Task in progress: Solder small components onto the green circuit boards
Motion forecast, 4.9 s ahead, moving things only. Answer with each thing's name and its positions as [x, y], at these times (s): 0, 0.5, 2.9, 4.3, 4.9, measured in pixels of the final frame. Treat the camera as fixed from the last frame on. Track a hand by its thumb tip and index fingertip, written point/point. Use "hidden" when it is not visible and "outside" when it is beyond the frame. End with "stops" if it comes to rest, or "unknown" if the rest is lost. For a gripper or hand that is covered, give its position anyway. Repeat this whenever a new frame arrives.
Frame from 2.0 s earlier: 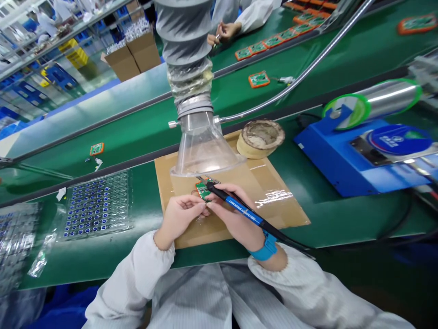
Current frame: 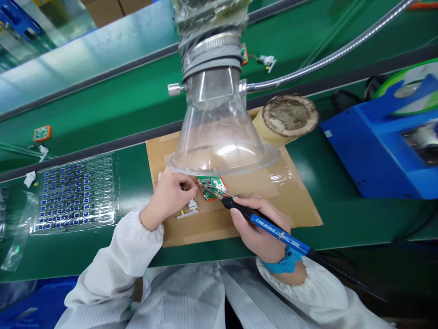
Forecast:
blue soldering iron: [268, 228] [273, 232] [235, 233] [264, 225] [279, 228]
green circuit board in orange case: [244, 54] hidden [206, 194] [209, 192] [210, 191]
left hand: [194, 188]/[194, 196] [194, 188]/[194, 197] [119, 184]/[130, 176] [221, 214]/[209, 214] [192, 196]/[192, 202]
right hand: [232, 207]/[234, 204] [235, 211]/[236, 206] [216, 218]/[212, 201] [222, 214]/[228, 195] [239, 207]/[241, 198]

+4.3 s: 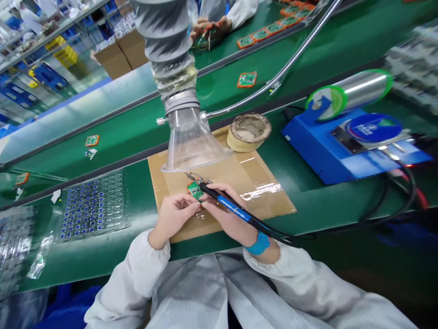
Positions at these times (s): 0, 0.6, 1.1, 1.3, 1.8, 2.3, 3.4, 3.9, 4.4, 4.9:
blue soldering iron: [233, 207] [246, 209] [242, 212] [243, 212] [243, 215] [243, 218] [278, 208] [273, 204] [273, 215] [234, 222]
green circuit board in orange case: [196, 190] [200, 191] [200, 191] [200, 191] [200, 191] [200, 191] [172, 172] [86, 143] stops
green circuit board in orange case: [247, 80] [247, 80] [247, 80] [247, 80] [247, 80] [247, 80] [247, 80] [247, 80] [173, 129] [179, 195]
left hand: [203, 204]/[197, 207] [186, 197]/[187, 201] [187, 197]/[186, 202] [187, 197]/[187, 202] [187, 197]/[186, 202] [187, 197]/[186, 202] [161, 169]/[159, 172] unknown
right hand: [202, 201]/[207, 189] [218, 197]/[219, 191] [216, 203]/[216, 202] [216, 203]/[218, 201] [216, 204]/[217, 203] [215, 208]/[215, 205] [245, 196]/[247, 193] [244, 195]/[244, 185] [241, 201]/[242, 195] [210, 211]/[209, 197]

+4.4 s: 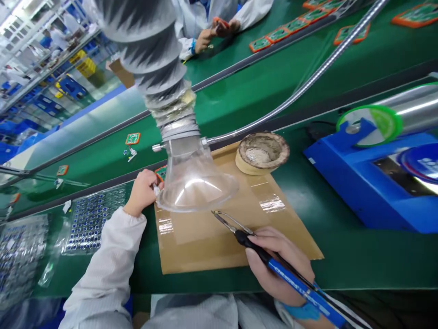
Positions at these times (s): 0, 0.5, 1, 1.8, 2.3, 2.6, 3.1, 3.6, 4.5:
blue soldering iron: [287, 277] [238, 271] [223, 258] [230, 261] [235, 261] [235, 256] [234, 257] [237, 257] [229, 268]
green circuit board in orange case: [162, 175] [175, 233] [186, 235] [186, 237] [188, 234] [191, 231] [194, 228] [195, 226] [200, 220]
small blue wired component: hidden hidden hidden [179, 255] [188, 258] [177, 241] stops
left hand: [165, 182]/[161, 187] [168, 235]/[186, 231] [101, 213]/[97, 211] [189, 244]/[188, 246] [200, 245]/[201, 251] [199, 242]/[200, 246] [200, 243]/[199, 245] [198, 240]/[198, 242] [198, 237]/[198, 243]
right hand: [247, 245]/[248, 241] [210, 251]/[211, 234] [207, 245]/[204, 224] [200, 247]/[204, 231] [198, 241]/[206, 232] [204, 238]/[208, 228] [199, 241]/[207, 230] [201, 236]/[208, 226] [202, 238]/[202, 230]

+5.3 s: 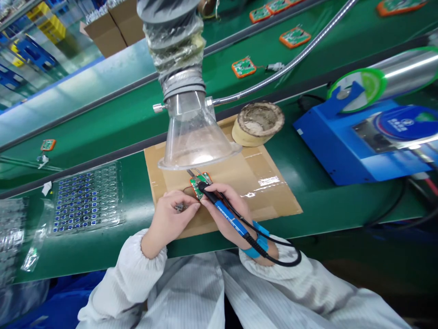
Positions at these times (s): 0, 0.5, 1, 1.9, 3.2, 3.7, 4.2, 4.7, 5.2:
blue soldering iron: [229, 217] [263, 212] [252, 219] [251, 219] [288, 209] [276, 214] [274, 217] [223, 218] [218, 216]
green circuit board in orange case: [201, 185] [203, 186] [203, 186] [203, 186] [188, 183] [139, 163] [84, 141] stops
green circuit board in orange case: [244, 67] [244, 67] [244, 67] hidden hidden hidden [157, 126] [193, 187] [193, 186]
small blue wired component: [179, 207] [183, 199] [182, 196] [181, 196] hidden hidden [74, 152] stops
left hand: [198, 205]/[197, 209] [189, 192]/[187, 195] [188, 191]/[188, 196] [188, 191]/[189, 196] [178, 189]/[175, 192] unknown
right hand: [203, 200]/[205, 191] [228, 195]/[231, 187] [222, 207]/[222, 202] [221, 206]/[221, 203] [256, 194]/[257, 186] [246, 200]/[248, 188] [245, 203]/[247, 193] [206, 208]/[205, 191] [203, 208]/[202, 191]

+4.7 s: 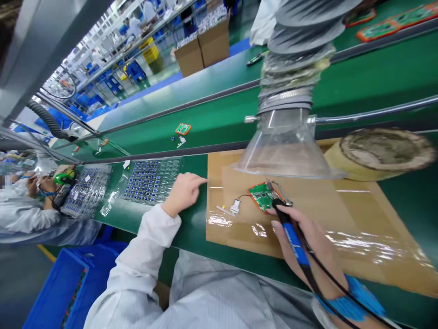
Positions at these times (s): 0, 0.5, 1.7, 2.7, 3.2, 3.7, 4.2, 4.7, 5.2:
blue soldering iron: [294, 241] [286, 237] [330, 235] [356, 243] [349, 240] [350, 241] [348, 240] [369, 248] [381, 255]
left hand: [196, 184]/[206, 181] [154, 178]/[154, 180] [274, 212]/[270, 216] [250, 196]/[249, 203] [251, 196]/[247, 204] [251, 196]/[247, 203] [251, 196]/[247, 202] [251, 196]/[248, 202] [247, 199]/[242, 202]
right hand: [273, 222]/[275, 205] [268, 222]/[269, 205] [281, 208]/[293, 201] [301, 216]/[302, 213] [298, 216]/[301, 212] [298, 216]/[301, 213] [299, 216]/[302, 213] [307, 222]/[311, 216] [316, 223]/[322, 217]

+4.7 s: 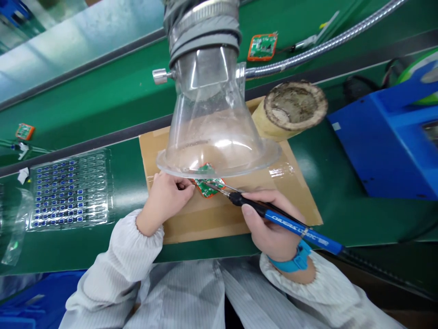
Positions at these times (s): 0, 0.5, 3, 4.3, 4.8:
blue soldering iron: [287, 224] [296, 230] [314, 240] [251, 236] [250, 230]
green circuit board in orange case: [208, 181] [206, 185] [7, 127] stops
green circuit board in orange case: [263, 47] [263, 47] hidden [206, 196] [207, 190]
right hand: [240, 206]/[242, 199] [247, 207]/[251, 200] [267, 209]/[273, 204] [214, 218]/[219, 200] [211, 211]/[217, 198]

